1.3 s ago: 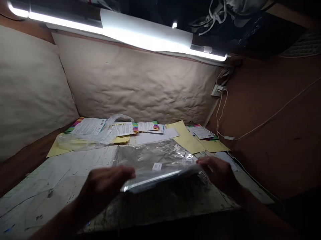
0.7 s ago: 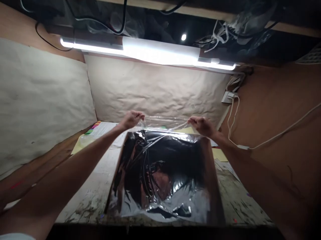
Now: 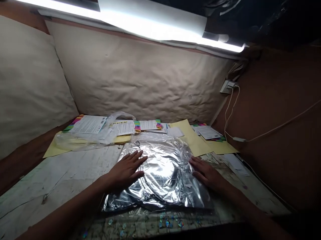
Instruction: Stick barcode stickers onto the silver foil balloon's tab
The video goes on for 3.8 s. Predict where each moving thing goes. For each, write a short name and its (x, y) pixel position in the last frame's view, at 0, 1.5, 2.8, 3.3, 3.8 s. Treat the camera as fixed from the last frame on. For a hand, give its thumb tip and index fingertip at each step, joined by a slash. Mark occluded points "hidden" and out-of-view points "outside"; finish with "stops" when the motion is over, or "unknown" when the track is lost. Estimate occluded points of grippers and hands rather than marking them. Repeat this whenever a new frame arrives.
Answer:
clear plastic packaging sleeve: (158, 175) (160, 172) (162, 171) (160, 171) (171, 174)
left hand: (142, 174)/(146, 158) (163, 196)/(172, 173) (160, 192)/(170, 173) (157, 196)/(168, 174) (144, 195)/(156, 174)
right hand: (192, 174)/(187, 163) (181, 193)/(181, 193) (185, 185)/(184, 187) (198, 185)/(202, 191) (225, 174)/(229, 181)

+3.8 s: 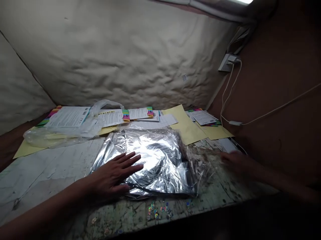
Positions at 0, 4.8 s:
clear plastic packaging sleeve: (163, 163) (104, 171)
left hand: (130, 190)/(144, 167) (104, 143)/(104, 138)

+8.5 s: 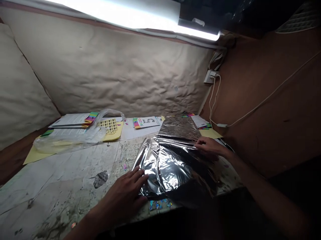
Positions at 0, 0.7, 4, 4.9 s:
stack of silver foil balloons: (173, 163) (171, 164) (118, 162) (115, 166)
yellow barcode sticker sheet: (108, 127) (108, 127) (108, 127) (110, 120)
left hand: (145, 196)/(150, 177) (140, 182)/(147, 178) (92, 155)/(92, 143) (94, 156)/(93, 144)
right hand: (195, 148)/(195, 147) (216, 122)/(219, 131) (138, 117)/(139, 116) (118, 112)/(120, 112)

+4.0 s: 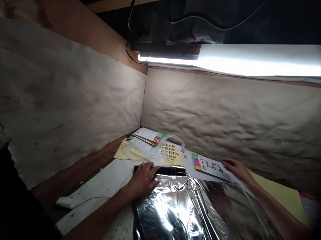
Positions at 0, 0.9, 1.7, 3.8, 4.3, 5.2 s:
stack of silver foil balloons: (173, 205) (169, 209) (172, 207) (168, 207) (170, 212) (170, 208)
yellow barcode sticker sheet: (170, 153) (175, 146) (194, 149) (171, 154) stops
bundle of colorful number 5 cards: (211, 167) (211, 167) (211, 167) (211, 167) (205, 161) (183, 137)
left hand: (157, 181)/(160, 167) (158, 184)/(160, 168) (159, 185)/(160, 168) (149, 157)/(147, 151) (151, 163)/(151, 155) (153, 166)/(153, 158)
right hand: (210, 159)/(210, 158) (184, 141)/(185, 142) (210, 151)/(211, 153) (191, 152)/(191, 149) (220, 165)/(221, 161) unknown

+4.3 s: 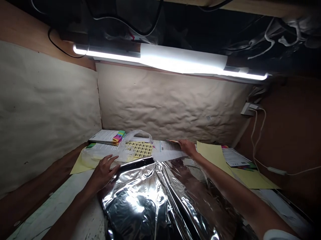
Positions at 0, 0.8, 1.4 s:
stack of silver foil balloons: (143, 199) (142, 196) (139, 189)
bundle of colorful number 5 cards: (170, 146) (150, 132) (133, 119)
left hand: (118, 164)/(117, 157) (120, 166)/(120, 158) (122, 172)/(122, 161)

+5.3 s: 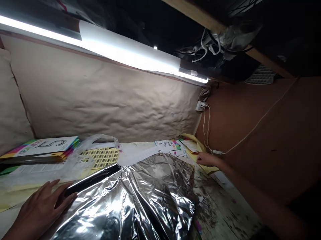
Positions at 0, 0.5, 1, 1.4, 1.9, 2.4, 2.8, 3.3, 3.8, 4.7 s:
stack of silver foil balloons: (113, 203) (115, 213) (117, 219) (106, 223) (106, 216) (101, 224) (98, 226) stops
yellow barcode sticker sheet: (101, 158) (101, 158) (101, 158) (100, 158) (102, 150) (137, 175) (142, 221) (114, 227) outside outside
blank yellow backing sheet: (198, 148) (189, 144) stops
left hand: (70, 192)/(71, 185) (69, 194)/(69, 191) (78, 196)/(78, 192) (76, 198)/(76, 194) (72, 200)/(73, 198) (82, 188)/(87, 179) (120, 194)/(118, 178) (106, 187)/(108, 184) (103, 186)/(106, 182) (104, 186)/(105, 174)
right hand: (193, 156)/(196, 157) (186, 171)/(191, 170) (181, 162)/(183, 162) (113, 170)/(107, 161) (117, 147)/(116, 148) (155, 154)/(155, 151) (149, 179)/(146, 180) (112, 183)/(106, 181) (104, 185)/(98, 185) (111, 177)/(109, 178)

